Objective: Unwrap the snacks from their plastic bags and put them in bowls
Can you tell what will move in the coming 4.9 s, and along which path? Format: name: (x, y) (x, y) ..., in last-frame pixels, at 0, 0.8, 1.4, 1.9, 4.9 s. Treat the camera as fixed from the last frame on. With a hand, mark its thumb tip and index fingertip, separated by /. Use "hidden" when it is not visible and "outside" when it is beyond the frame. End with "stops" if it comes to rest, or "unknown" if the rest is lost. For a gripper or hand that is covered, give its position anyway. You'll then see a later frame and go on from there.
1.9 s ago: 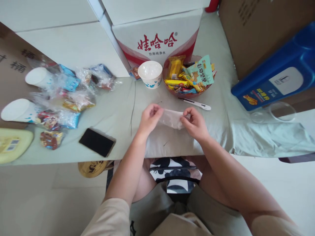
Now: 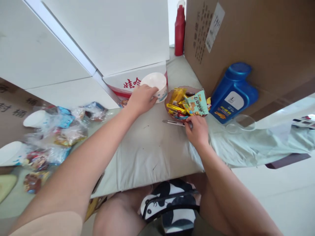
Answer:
white paper cup with blue print: (155, 87) (187, 74) (172, 69) hidden hidden
bowl full of yellow and green snacks: (187, 105) (195, 98) (185, 89) (180, 69) (180, 69)
white paper cup with blue print: (37, 119) (37, 119) (37, 119) (37, 119) (120, 102)
left hand: (155, 101)/(155, 97) (180, 82)/(183, 80) (160, 147)/(162, 150) (143, 135)/(143, 137) (107, 149)/(108, 151)
right hand: (186, 123)/(184, 122) (188, 117)/(183, 118) (181, 109)/(183, 105) (177, 98)/(182, 100) (128, 115)/(125, 112)

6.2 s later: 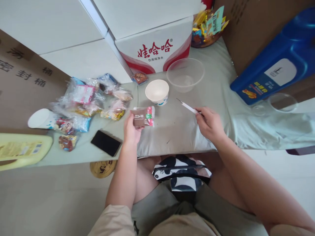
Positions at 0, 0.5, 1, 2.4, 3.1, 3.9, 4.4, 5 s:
white utility knife: (190, 108) (185, 105) (180, 113) (185, 110) (186, 109) (197, 113) stops
red and brown snack packets: (143, 117) (160, 119) (158, 116) (169, 123) (169, 123) (170, 133) (168, 122) (181, 115)
clear plastic wrapper: (143, 117) (161, 119) (158, 116) (172, 123) (169, 122) (168, 124) (165, 118) (168, 119)
left hand: (134, 113)/(137, 113) (159, 124)/(158, 120) (159, 121)/(153, 107) (166, 123)/(165, 118) (154, 118)/(151, 113) (155, 113)/(156, 124) (165, 119)/(162, 116) (161, 114)/(162, 119)
right hand: (196, 113)/(190, 112) (185, 112)/(182, 114) (181, 119)/(183, 116) (191, 118)/(184, 117) (190, 111)/(190, 113) (168, 123)/(166, 123) (169, 129)/(171, 112) (176, 119)/(184, 106)

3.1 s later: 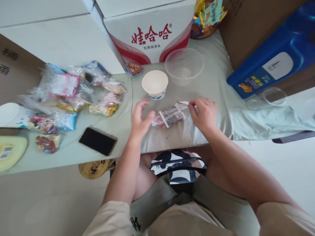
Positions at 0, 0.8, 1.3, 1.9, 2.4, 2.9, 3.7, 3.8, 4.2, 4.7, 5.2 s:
white utility knife: (186, 103) (192, 107) stops
red and brown snack packets: (169, 117) (173, 127) (169, 116) (183, 109) (191, 105) (186, 109) (180, 115) (179, 118) (171, 126) (184, 111) (187, 100)
clear plastic wrapper: (169, 117) (170, 118) (165, 111) (169, 113) (175, 105) (166, 118) (156, 118) (154, 120) (145, 125) (148, 119) (138, 118)
left hand: (154, 112)/(149, 107) (157, 106)/(157, 118) (166, 113)/(162, 110) (162, 107)/(161, 113) (174, 122)/(176, 121) (155, 110)/(150, 100) (130, 98)/(136, 109) (127, 99)/(133, 108) (113, 100)/(121, 113) (111, 101)/(117, 109) (102, 102)/(101, 108)
right hand: (190, 104)/(189, 107) (170, 117)/(166, 117) (169, 124)/(171, 106) (177, 113)/(184, 99) (187, 106)/(193, 99) (186, 110)/(187, 105) (184, 110)/(179, 110) (181, 109)/(176, 111) (170, 121)/(168, 120) (184, 106)/(176, 108) (181, 95)/(184, 90)

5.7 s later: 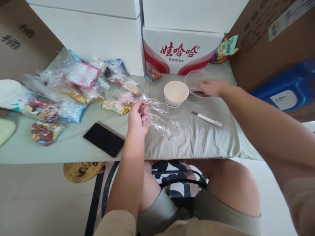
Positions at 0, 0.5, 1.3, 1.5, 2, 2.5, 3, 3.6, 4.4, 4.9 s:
clear plastic wrapper: (161, 120) (179, 137) (181, 119) (184, 122) (187, 122) (184, 121) (189, 130) (179, 137) (189, 127) (189, 134)
left hand: (143, 99)/(144, 106) (170, 113)/(178, 127) (160, 108)/(154, 102) (161, 110)/(160, 109) (165, 113)/(162, 109) (163, 113)/(161, 108) (167, 115)/(159, 116) (184, 123)/(176, 123) (188, 123)/(183, 120) (182, 115)/(181, 127)
right hand: (194, 82)/(198, 85) (188, 139)/(195, 110) (211, 115)/(209, 109) (215, 117)/(211, 110) (221, 114)/(220, 116) (213, 119)/(210, 115) (217, 128)/(219, 132) (184, 144)/(184, 140) (196, 126)/(189, 120) (200, 124)/(199, 133)

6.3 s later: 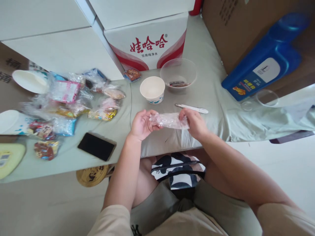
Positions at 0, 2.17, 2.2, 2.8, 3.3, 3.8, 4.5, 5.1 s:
white utility knife: (192, 108) (192, 108) (192, 108) (192, 108) (192, 108) (192, 108) (177, 103) (198, 105)
blue and brown snack packets: (132, 75) (140, 72) (138, 72) (140, 83) (142, 97) (184, 110) (164, 98) (180, 115)
clear plastic wrapper: (132, 75) (140, 72) (138, 72) (140, 83) (142, 97) (184, 111) (164, 98) (173, 113)
left hand: (154, 110)/(154, 117) (142, 71)/(139, 71) (140, 71)/(136, 69) unknown
right hand: (180, 110)/(181, 119) (173, 117)/(167, 120) (173, 117)/(166, 119) (162, 109)/(157, 114) (172, 104)/(167, 102) (190, 107)/(186, 106) (184, 106)/(178, 108) (179, 124)/(175, 110)

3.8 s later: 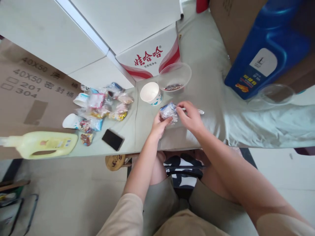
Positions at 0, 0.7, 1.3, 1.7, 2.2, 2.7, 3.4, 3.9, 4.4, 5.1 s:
white utility knife: (199, 111) (167, 106) (188, 107) stops
blue and brown snack packets: (169, 112) (152, 102) (164, 117) (166, 114) (166, 115) (163, 117) (158, 114) (157, 114) (162, 114) (163, 110)
clear plastic wrapper: (169, 113) (152, 102) (159, 115) (160, 111) (165, 117) (162, 121) (160, 120) (159, 127) (161, 127) (158, 119)
left hand: (172, 117)/(166, 109) (159, 107)/(150, 102) (149, 111)/(152, 113) (160, 112)/(159, 112) (169, 120)/(167, 114) (161, 116)/(161, 121) (163, 114)/(162, 111) (153, 108)/(163, 109) (156, 106)/(167, 109) (158, 112)/(157, 112)
right hand: (177, 109)/(176, 108) (173, 108)/(171, 110) (168, 125)/(165, 112) (173, 119)/(171, 115) (178, 116)/(175, 110) (171, 119)/(171, 110) (165, 114)/(164, 114) (179, 106)/(178, 102) (168, 115)/(167, 109) (161, 112)/(166, 110)

